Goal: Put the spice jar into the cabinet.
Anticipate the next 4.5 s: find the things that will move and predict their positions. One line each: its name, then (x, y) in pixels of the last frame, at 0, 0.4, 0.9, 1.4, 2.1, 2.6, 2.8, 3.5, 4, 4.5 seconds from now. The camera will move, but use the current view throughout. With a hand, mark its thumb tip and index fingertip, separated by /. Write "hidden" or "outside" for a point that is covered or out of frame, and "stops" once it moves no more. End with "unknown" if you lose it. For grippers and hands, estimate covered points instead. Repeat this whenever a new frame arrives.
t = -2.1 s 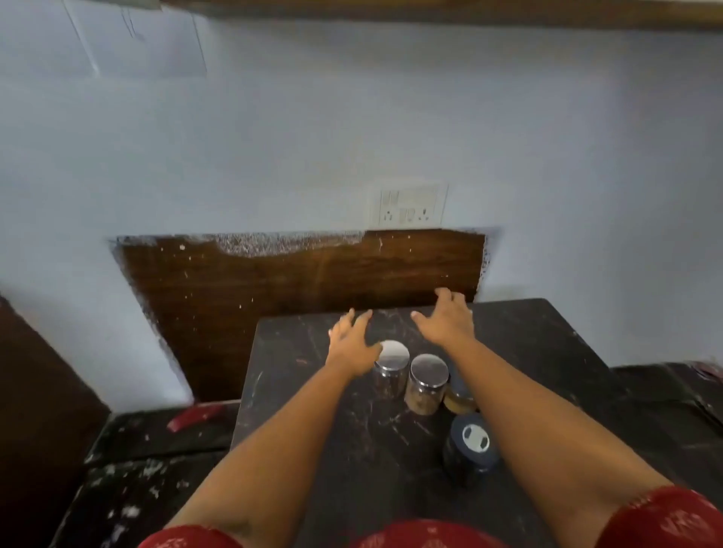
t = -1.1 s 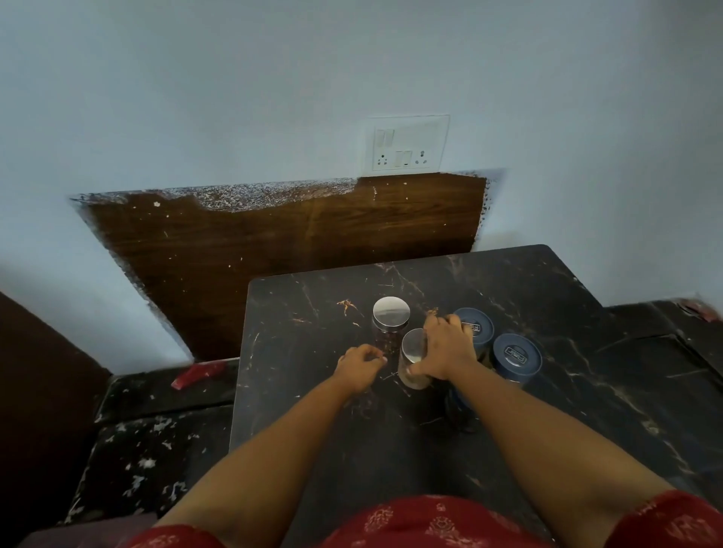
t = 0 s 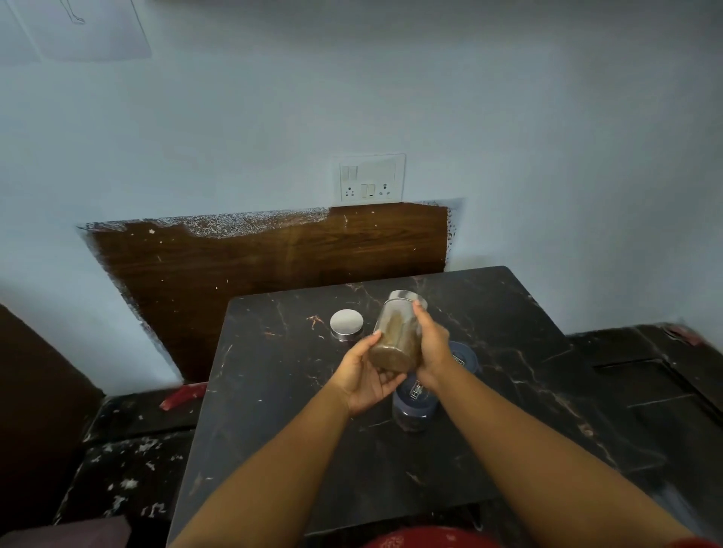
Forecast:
steel-lid jar of brown spice: (399, 332) (417, 335) (426, 334) (430, 337) (431, 327) (417, 196) (398, 112) outside outside outside
left hand: (386, 335)/(402, 343) (407, 322)/(424, 330) (414, 337)/(407, 327) (402, 333)/(410, 324) (402, 325)/(416, 329) (384, 201)/(401, 206) (361, 119)/(392, 127) outside outside outside
right hand: (411, 305)/(403, 319) (431, 306)/(414, 324) (441, 327)/(423, 332) (440, 332)/(423, 333) (466, 315)/(442, 326) (390, 242)/(429, 194) (364, 161)/(416, 109) outside outside outside

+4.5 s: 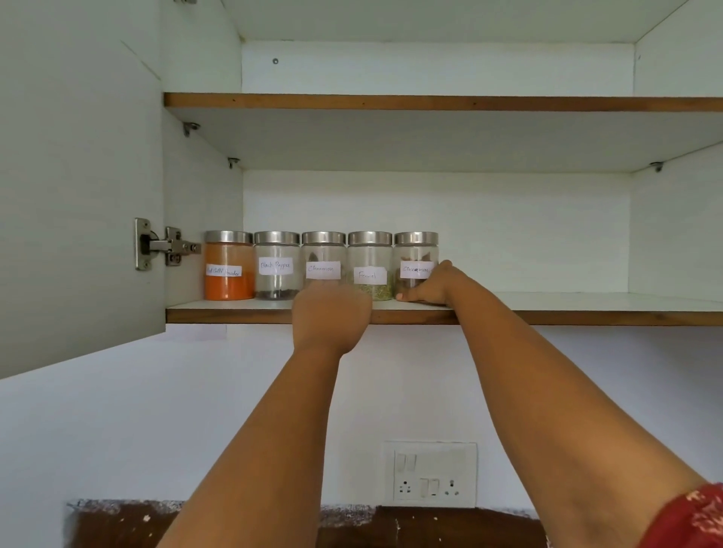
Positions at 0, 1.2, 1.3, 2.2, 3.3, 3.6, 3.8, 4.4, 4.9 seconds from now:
left hand: (355, 288)/(344, 310) (362, 284)/(352, 304) (359, 293)/(352, 305) outside outside outside outside outside outside
right hand: (394, 296)/(435, 272) (428, 283)/(459, 290) (440, 291)/(458, 313) outside outside outside outside outside outside

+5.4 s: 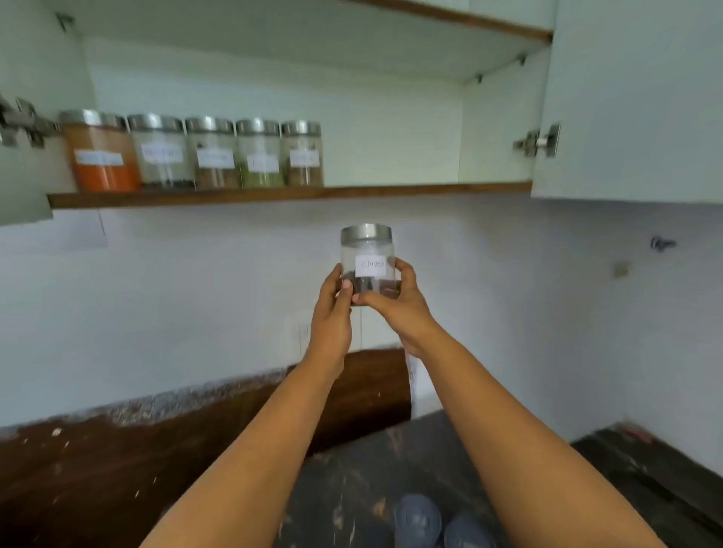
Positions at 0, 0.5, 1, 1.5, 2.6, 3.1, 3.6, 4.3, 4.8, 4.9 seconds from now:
steel-lid jar of cloves: (368, 263) (368, 154) (346, 160) (343, 162) stops
blue-lid jar of black pepper with white spoon: outside outside outside outside outside outside outside outside (356, 504) (361, 514)
left hand: (348, 281)/(341, 264) (290, 164)/(279, 168) (291, 168)/(281, 170) (291, 169)/(281, 171) (304, 161)/(285, 156) (349, 272)/(316, 246) (387, 515)/(356, 479) outside (345, 510)/(349, 494) (340, 505)/(343, 490)
right hand: (352, 296)/(384, 258) (354, 178)/(386, 149) (336, 186)/(358, 172) (333, 184)/(354, 180) (355, 174)/(375, 169) (361, 264)/(377, 246) (390, 496)/(414, 466) outside/(388, 542) (352, 469)/(359, 488) (355, 477)/(361, 500)

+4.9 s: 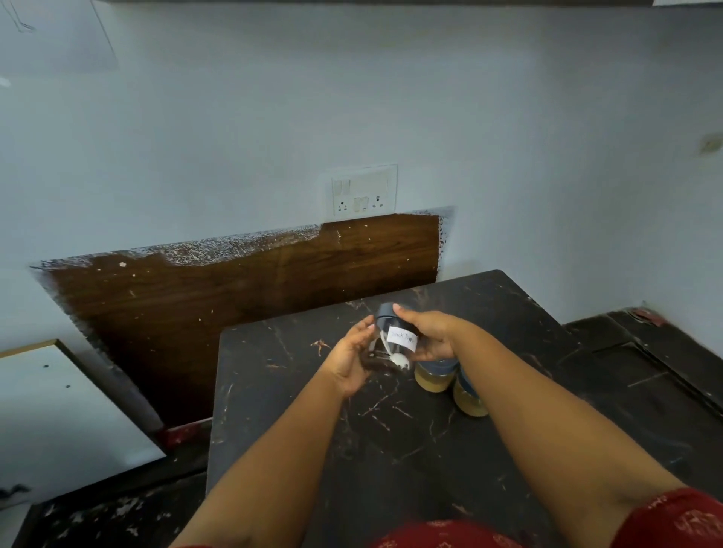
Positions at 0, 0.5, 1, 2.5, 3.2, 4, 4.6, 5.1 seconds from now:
blue-lid jar of black pepper with white spoon: (393, 338) (398, 315) (414, 287) outside outside outside stops
left hand: (376, 329)/(377, 320) (380, 314)/(406, 326) (391, 288)/(418, 289) outside outside outside (455, 283)/(435, 239) (437, 377)/(418, 340)
right hand: (391, 309)/(393, 328) (417, 291)/(407, 302) (437, 268)/(413, 287) outside outside outside (453, 276)/(478, 254) (464, 390)/(485, 358)

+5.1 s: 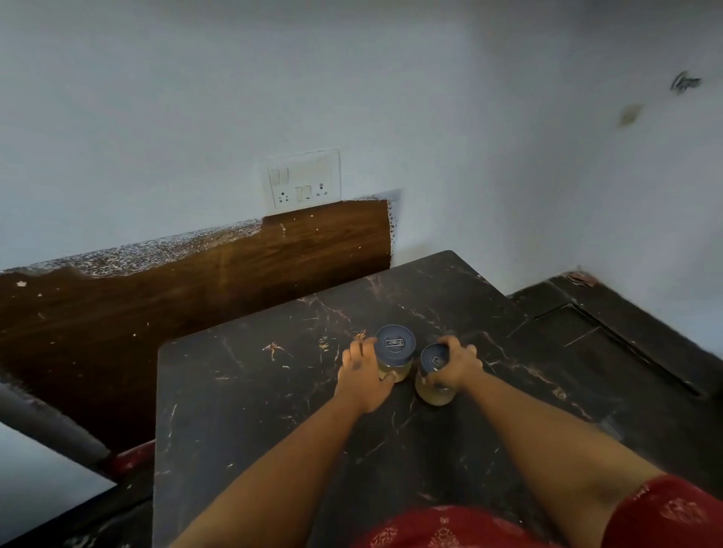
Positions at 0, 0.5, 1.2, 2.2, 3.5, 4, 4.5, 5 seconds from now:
blue-lid jar of garam masala: (436, 374) (418, 305) (427, 283) (425, 266) outside outside stops
left hand: (394, 370)/(373, 334) (385, 294)/(410, 309) (383, 275)/(417, 289) (400, 256)/(406, 260) outside outside outside (385, 72)/(368, 18)
right hand: (421, 378)/(440, 342) (424, 277)/(418, 287) (435, 259)/(417, 266) (453, 248)/(427, 251) outside outside outside (429, 35)/outside

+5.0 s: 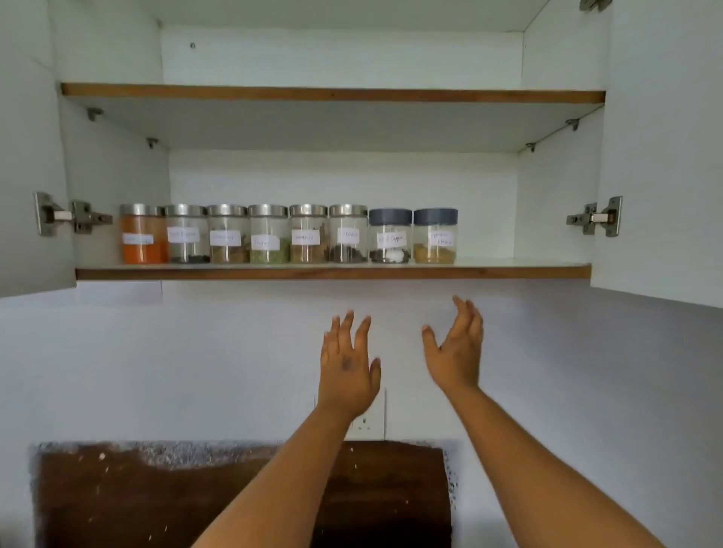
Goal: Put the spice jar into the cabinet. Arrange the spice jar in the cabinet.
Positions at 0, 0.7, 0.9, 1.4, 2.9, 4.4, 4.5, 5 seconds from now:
blue-lid jar of tan powder: hidden outside outside outside (342, 494) (485, 232) stops
left hand: (378, 355)/(366, 316) outside outside outside (322, 520)/(338, 507) (409, 273)/(390, 259) (408, 272)/(388, 258) (296, 247)/(296, 240)
right hand: (427, 326)/(455, 298) outside outside outside (304, 517)/(373, 482) (456, 246)/(519, 223) (459, 242)/(518, 226) (402, 246)/(431, 221)

